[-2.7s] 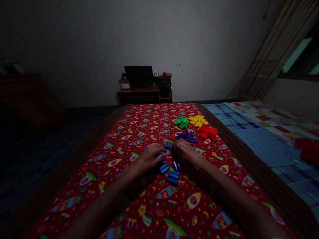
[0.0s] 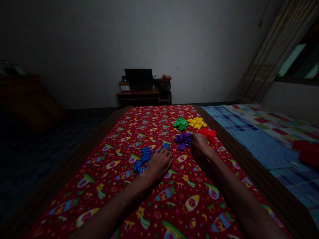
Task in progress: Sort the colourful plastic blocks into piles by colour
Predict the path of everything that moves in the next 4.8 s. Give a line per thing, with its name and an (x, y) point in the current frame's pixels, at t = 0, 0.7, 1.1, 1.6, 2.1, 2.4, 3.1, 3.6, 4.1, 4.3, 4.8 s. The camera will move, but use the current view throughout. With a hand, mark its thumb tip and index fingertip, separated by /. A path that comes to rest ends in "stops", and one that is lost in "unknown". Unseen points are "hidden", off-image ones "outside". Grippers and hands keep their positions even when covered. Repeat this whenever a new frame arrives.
small blue block: (166, 146) (166, 145) (174, 148) (187, 151) (199, 155) (210, 155) (210, 155) (210, 155) (210, 155) (210, 155) hidden
bunch of blue blocks: (147, 159) (161, 159) (149, 162) (157, 163) (159, 161) (164, 167) (166, 169) (166, 171) (167, 173) (168, 172) hidden
wide blue block: hidden hidden hidden (159, 176) (171, 186) stops
left hand: (172, 160)/(173, 159) (164, 152)/(166, 148) (145, 162)/(141, 148) (156, 163)/(158, 155) (153, 143)/(155, 142) (162, 159)/(168, 152) (163, 160)/(167, 152) (159, 162)/(163, 151) (162, 169)/(170, 165) (166, 164)/(169, 161) (159, 160)/(160, 155)
right hand: (194, 140)/(193, 140) (195, 138)/(194, 138) (160, 152)/(158, 144) (168, 160)/(164, 153) (198, 156)/(196, 152) (165, 165)/(161, 157) (195, 158)/(191, 155) (173, 161)/(167, 156) (201, 153)/(198, 153) (187, 162)/(181, 155) (203, 148)/(199, 146)

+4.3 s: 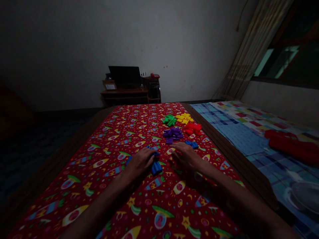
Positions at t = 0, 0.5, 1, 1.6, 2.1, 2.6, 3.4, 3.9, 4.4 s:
blue block: hidden (148, 152) (155, 153) (185, 146) (194, 149) stops
blue block: hidden hidden hidden (150, 157) (159, 156) (195, 140) hidden hidden hidden
blue block: hidden hidden hidden hidden hidden (141, 166) (153, 160) hidden hidden
blue block: hidden hidden hidden hidden hidden hidden hidden (146, 166) (162, 163)
left hand: (155, 157)/(158, 154) (148, 154)/(149, 150) (149, 156)/(152, 148) (148, 158)/(151, 152) (160, 157)/(159, 153) (140, 159)/(141, 155) (153, 151)/(156, 145) (142, 171)/(149, 162) (166, 167)/(167, 170)
right hand: (174, 153)/(169, 147) (189, 140)/(185, 139) (179, 145)/(174, 143) (186, 150)/(181, 145) (176, 160)/(173, 154) (193, 142)/(191, 142) (150, 170)/(146, 151) (185, 152)/(181, 151) (164, 174)/(156, 161)

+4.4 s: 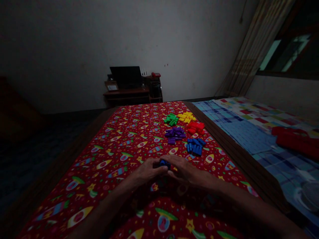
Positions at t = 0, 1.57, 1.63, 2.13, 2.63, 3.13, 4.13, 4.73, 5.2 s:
pile of blue blocks: (195, 146) (194, 147) (194, 146) (196, 147) (196, 147) (196, 147) (196, 147) (196, 149) (168, 163)
pile of purple blocks: (175, 134) (175, 134) (175, 134) (175, 134) (175, 134) (175, 134) (175, 134) (175, 134) (151, 144)
pile of red blocks: (196, 127) (196, 127) (196, 127) (196, 127) (196, 127) (196, 127) (196, 127) (185, 126) (153, 130)
left hand: (168, 168)/(169, 171) (138, 145)/(140, 143) (135, 145)/(137, 143) (107, 149)/(108, 144) unknown
right hand: (166, 175)/(158, 162) (199, 145)/(199, 142) (200, 144)/(199, 141) (218, 117)/(213, 123) (215, 123)/(210, 128) (215, 123)/(210, 129) (208, 121)/(205, 125) (190, 118)/(186, 124) (154, 122)/(150, 127)

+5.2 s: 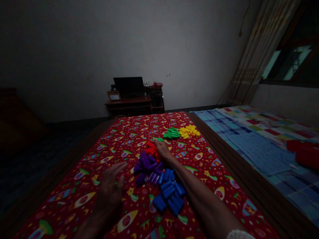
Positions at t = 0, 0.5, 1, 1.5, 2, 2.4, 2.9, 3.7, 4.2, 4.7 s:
pile of blue blocks: (169, 193) (160, 167) hidden hidden hidden hidden hidden hidden hidden hidden
pile of purple blocks: (148, 169) (134, 171) (122, 169) (122, 169) (117, 176) (112, 182) (108, 185) hidden hidden hidden
pile of red blocks: (152, 150) (144, 153) (143, 148) (141, 148) (118, 158) (114, 160) (106, 163) hidden hidden hidden
pile of green blocks: (172, 134) (172, 134) (169, 136) (158, 148) (135, 151) (136, 156) hidden hidden hidden hidden
pile of yellow blocks: (189, 131) (188, 132) (178, 132) (166, 142) (159, 163) (159, 162) hidden hidden hidden hidden
heap of multicoloured blocks: hidden hidden hidden hidden hidden hidden hidden (117, 167) (123, 170) (122, 174)
left hand: (121, 178)/(126, 167) (173, 188)/(175, 177) (154, 169)/(156, 162) (153, 168)/(155, 159) (159, 174)/(160, 158) (151, 184)/(153, 168) (148, 185)/(154, 172) (111, 186)/(103, 167) (113, 158)/(111, 148) unknown
right hand: (153, 140)/(148, 145) (200, 119)/(195, 122) (177, 120)/(174, 124) (162, 121)/(161, 127) (132, 145)/(128, 153) (168, 140)/(166, 145) unknown

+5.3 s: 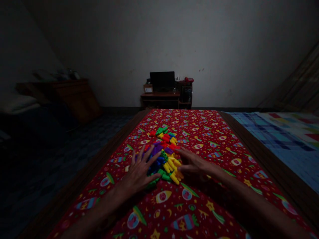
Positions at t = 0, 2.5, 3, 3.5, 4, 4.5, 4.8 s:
heap of multicoloured blocks: (162, 156) (159, 152) (160, 153) (163, 151) (160, 148) stops
left hand: (159, 172)/(160, 153) (159, 171)/(163, 157) (172, 135)/(171, 131) (167, 158)/(169, 153) (164, 159)/(167, 144) (141, 137)/(144, 135) (141, 144)/(143, 137)

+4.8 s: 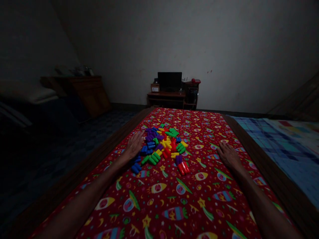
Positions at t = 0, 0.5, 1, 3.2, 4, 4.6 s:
heap of multicoloured blocks: (160, 147) (167, 146) (166, 148) (187, 164) (188, 158) (183, 149)
left hand: (143, 140)/(145, 133) (162, 152)/(164, 140) (151, 121)/(154, 123) (165, 200)/(170, 162) (215, 212)/(224, 202) (196, 164)/(198, 155)
right hand: (218, 150)/(217, 144) (219, 150)/(217, 144) (218, 150)/(218, 144) (210, 141)/(202, 139) (206, 141)/(194, 138) (206, 141)/(194, 138)

